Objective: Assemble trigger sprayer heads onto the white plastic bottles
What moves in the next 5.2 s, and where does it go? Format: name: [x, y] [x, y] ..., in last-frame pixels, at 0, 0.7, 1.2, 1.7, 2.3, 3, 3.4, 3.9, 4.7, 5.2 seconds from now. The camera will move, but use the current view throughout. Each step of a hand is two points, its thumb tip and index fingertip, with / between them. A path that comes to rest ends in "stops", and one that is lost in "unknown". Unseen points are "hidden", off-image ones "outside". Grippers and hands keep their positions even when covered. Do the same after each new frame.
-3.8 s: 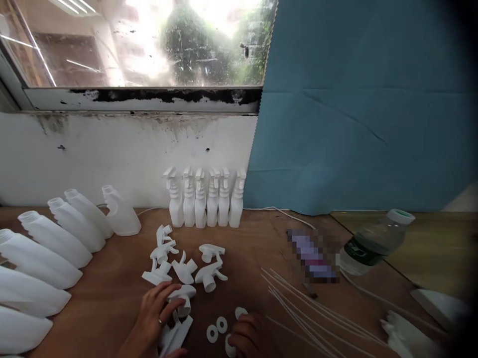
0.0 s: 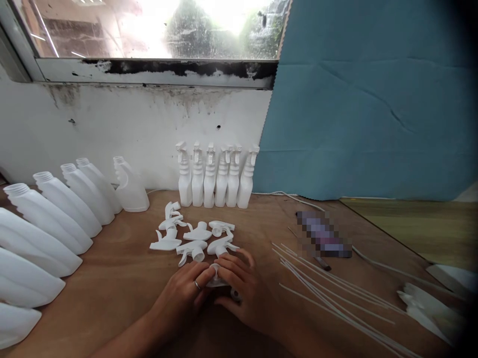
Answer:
white trigger sprayer head: [215, 278] [216, 279] [219, 274] [228, 263] [227, 266] [227, 266] [222, 268] [220, 254] [273, 246] [272, 248]
thin plastic dip tube: hidden hidden hidden [296, 273] [288, 233] [255, 217] [219, 246] [172, 205] [234, 222] [223, 238]
left hand: [209, 285]/[221, 272] [209, 284]/[218, 276] [207, 285]/[219, 272] [218, 276]/[224, 256] [218, 277]/[228, 259] [219, 277]/[229, 259] [218, 278]/[228, 265] [219, 265]/[218, 252] [149, 202]/[120, 190] [151, 199]/[121, 191]
right hand: [216, 297]/[212, 272] [223, 287]/[216, 274] [292, 292]/[288, 284] [274, 227]/[264, 220] [229, 244]/[224, 248] [227, 252]/[227, 258] [223, 256]/[229, 273] [231, 268]/[231, 250] [279, 246]/[276, 243] [279, 246]/[276, 240]

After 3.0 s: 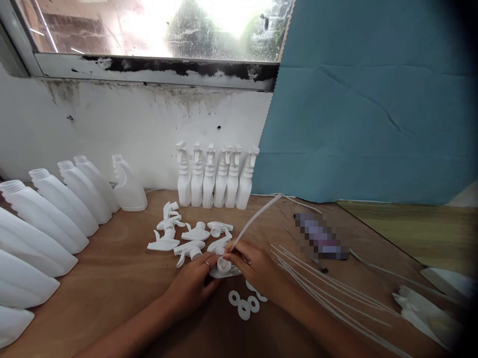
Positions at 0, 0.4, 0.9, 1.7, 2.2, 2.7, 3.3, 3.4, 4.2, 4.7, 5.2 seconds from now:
white trigger sprayer head: [225, 267] [220, 269] [218, 255] [271, 248] [270, 250] [270, 251] [289, 244] [299, 244] [318, 245] [320, 245] [302, 247]
white plastic bottle: [130, 187] [130, 187] [130, 187] [129, 186] [130, 182] [132, 181] [163, 210] [180, 239] [185, 248] [186, 248] [190, 256]
thin plastic dip tube: [254, 218] [217, 247] [171, 205] [233, 223] [221, 239] [219, 243] [240, 238] [252, 232] [264, 235] [266, 235] [259, 247]
left hand: [217, 279]/[228, 260] [216, 279]/[226, 266] [217, 266]/[216, 253] [148, 202]/[119, 188] [150, 198]/[119, 190] [149, 198]/[127, 185] [167, 234]/[147, 203] [172, 258]/[162, 223] [172, 263]/[171, 231] [172, 262]/[171, 231] [174, 265]/[179, 239]
right hand: [226, 253]/[226, 259] [221, 257]/[227, 274] [229, 270]/[230, 251] [278, 247]/[274, 244] [278, 248]/[275, 242] [278, 248]/[273, 239] [297, 241]/[288, 235] [306, 240]/[297, 236] [325, 240]/[323, 241] [328, 241]/[325, 241] [307, 241]/[306, 242]

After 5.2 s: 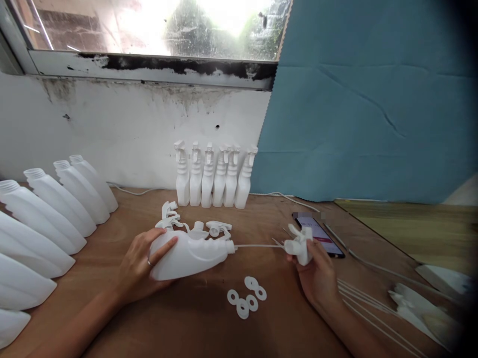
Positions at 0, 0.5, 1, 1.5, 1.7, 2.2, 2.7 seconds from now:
white trigger sprayer head: [300, 246] [263, 259] [269, 266] stops
white plastic bottle: [188, 256] [201, 271] [205, 276] stops
left hand: [172, 265]/[177, 239] [180, 278]/[190, 252] [184, 283]/[195, 258] [184, 285]/[195, 257] [184, 285]/[195, 257] [185, 286]/[197, 257] [187, 289]/[196, 258]
right hand: [305, 240]/[304, 241] [257, 272]/[255, 248] [260, 270]/[259, 255] [259, 271]/[259, 256] [260, 271]/[260, 256] [259, 273]/[261, 257] [260, 276]/[259, 250]

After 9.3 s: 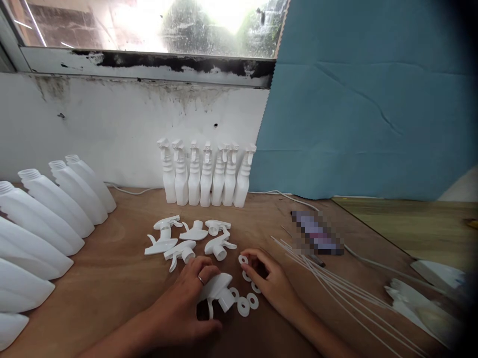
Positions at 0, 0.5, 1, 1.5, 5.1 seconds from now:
white trigger sprayer head: [217, 291] [224, 280] [224, 280] [223, 279] [221, 276]
white ring gasket: [243, 261] [241, 265] [224, 274] [224, 271] hidden
left hand: [213, 325]/[222, 278] [215, 275]/[222, 274] [212, 279]/[222, 266] [222, 293]/[229, 276] [213, 284]/[221, 270]
right hand: [244, 263]/[242, 258] [247, 274]/[241, 260] [232, 292]/[224, 278] [230, 288]/[221, 279] unknown

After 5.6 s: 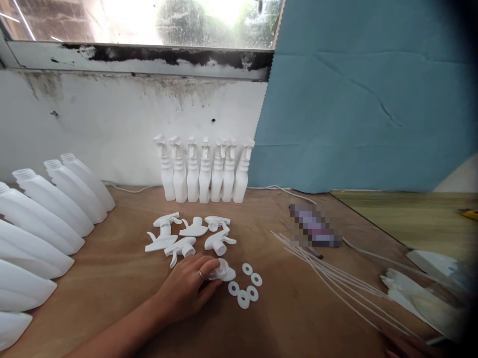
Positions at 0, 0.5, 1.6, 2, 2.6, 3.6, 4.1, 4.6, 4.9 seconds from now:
white trigger sprayer head: [221, 271] [219, 268] [216, 272] [216, 272] [220, 271] [279, 253] [314, 243] [312, 238] [314, 238]
thin plastic dip tube: hidden hidden [230, 275] [236, 274] [240, 239] [250, 242] [254, 243] [265, 220] [266, 223]
white plastic bottle: [11, 327] [11, 327] [11, 327] [11, 327] [11, 327] [11, 327] [83, 291] [134, 265] [181, 236]
left hand: [217, 281]/[222, 267] [216, 278]/[220, 255] stops

